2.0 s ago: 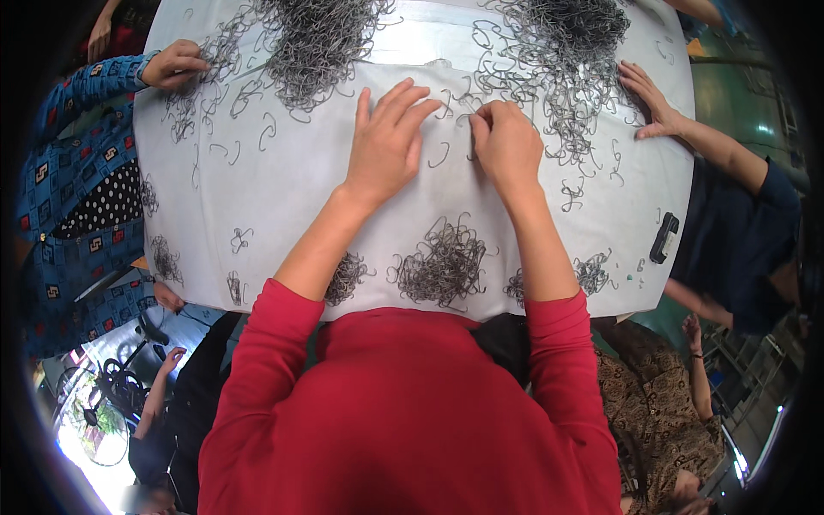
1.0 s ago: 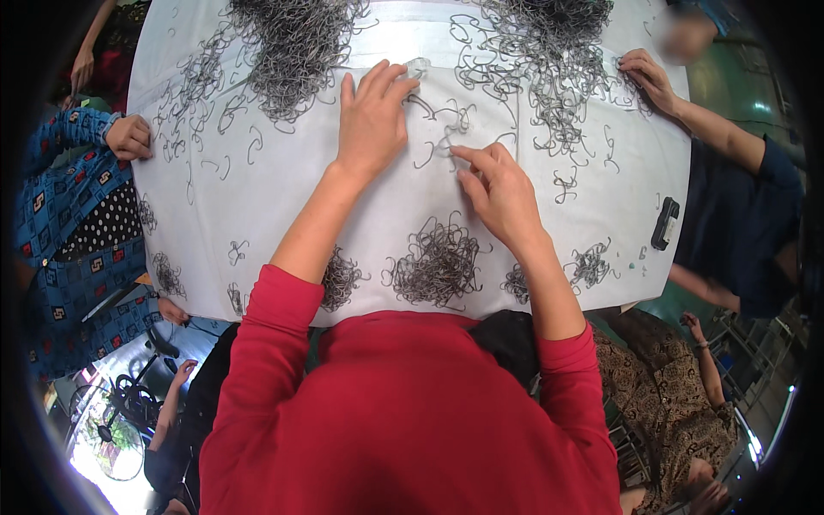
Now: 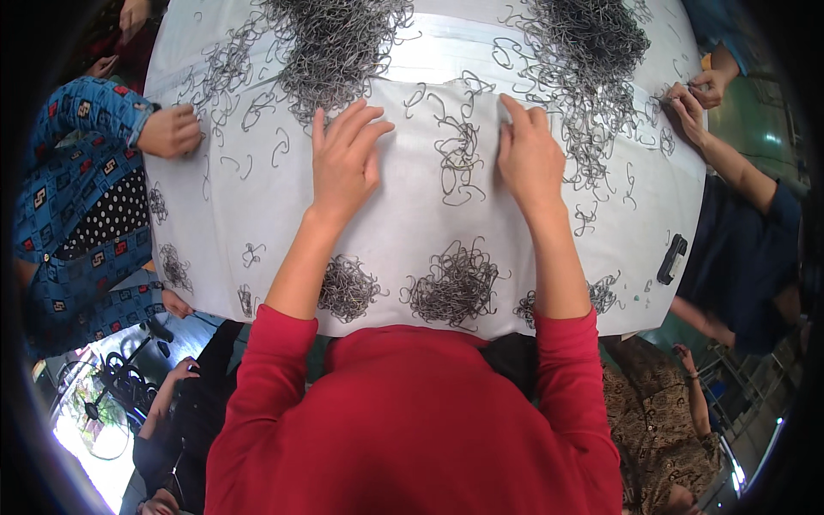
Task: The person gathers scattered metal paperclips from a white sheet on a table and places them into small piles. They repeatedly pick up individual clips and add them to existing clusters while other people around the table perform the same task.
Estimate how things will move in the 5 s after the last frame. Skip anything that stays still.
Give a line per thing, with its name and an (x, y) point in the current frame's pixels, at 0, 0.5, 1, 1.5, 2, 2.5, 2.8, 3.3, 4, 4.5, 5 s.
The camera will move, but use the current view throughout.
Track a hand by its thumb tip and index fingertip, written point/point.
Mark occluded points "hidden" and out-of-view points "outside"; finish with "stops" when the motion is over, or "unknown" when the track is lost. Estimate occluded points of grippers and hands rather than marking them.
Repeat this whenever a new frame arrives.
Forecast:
left hand: (365, 143)/(389, 128) (411, 170)/(447, 153) (348, 167)/(374, 144) (318, 181)/(340, 156) stops
right hand: (506, 131)/(499, 102) (508, 160)/(508, 129) (479, 179)/(472, 152) (497, 130)/(501, 118) (497, 130)/(509, 106) (490, 85)/(511, 62) (496, 119)/(513, 87) (538, 146)/(564, 123) (534, 158)/(540, 123) (542, 161)/(541, 119) (542, 168)/(538, 126)

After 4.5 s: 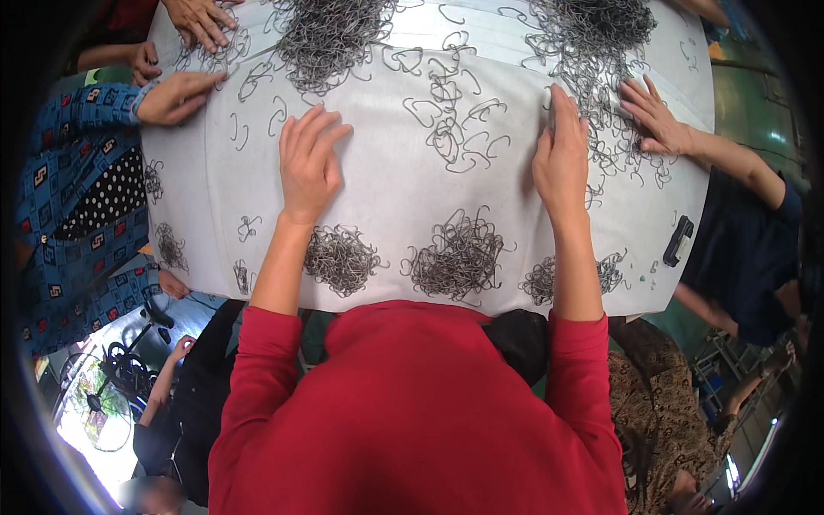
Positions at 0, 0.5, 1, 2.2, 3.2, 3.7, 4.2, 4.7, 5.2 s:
small bunch of metal wire clips: hidden hidden hidden hidden hidden hidden hidden (433, 160) (410, 147)
right hand: (548, 131)/(546, 89) (548, 139)/(543, 96) (508, 102)/(509, 96) (572, 161)/(570, 160) (600, 124)/(605, 127) (545, 137)/(549, 124) (558, 103)/(566, 105) (503, 154)/(523, 116) (498, 194)/(524, 148)

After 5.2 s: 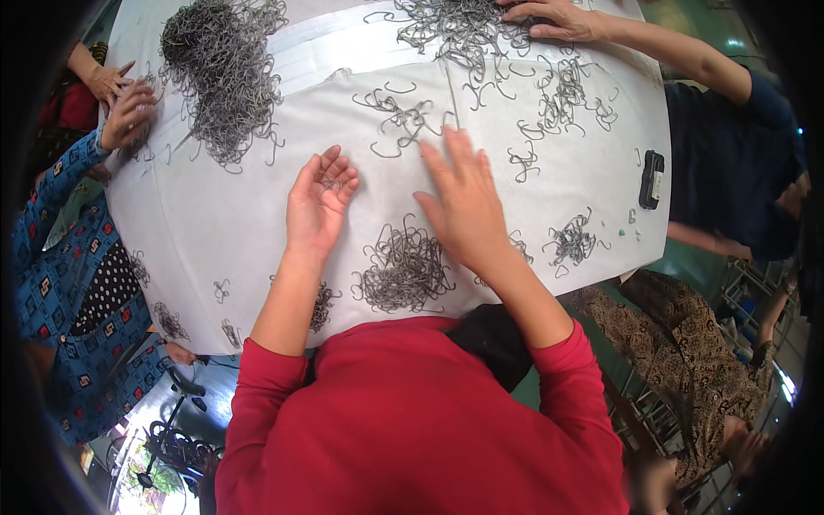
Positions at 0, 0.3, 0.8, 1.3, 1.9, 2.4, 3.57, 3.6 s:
small bunch of metal wire clips: (328, 182) (328, 186) (319, 200) (276, 224) (279, 215) (290, 226) (305, 220) (305, 218)
left hand: (312, 157)/(336, 150) (314, 158)/(335, 150) (300, 173)/(320, 165) (256, 206)/(274, 193) (259, 197)/(282, 184) (270, 202)/(295, 191) (286, 197)/(314, 190) (285, 198)/(314, 190)
right hand: (420, 198)/(429, 144) (458, 213)/(478, 163) (369, 214)/(355, 172) (403, 153)/(407, 150) (387, 129)/(399, 123) (351, 164)/(358, 155) (438, 137)/(430, 112) (430, 142)/(421, 117)

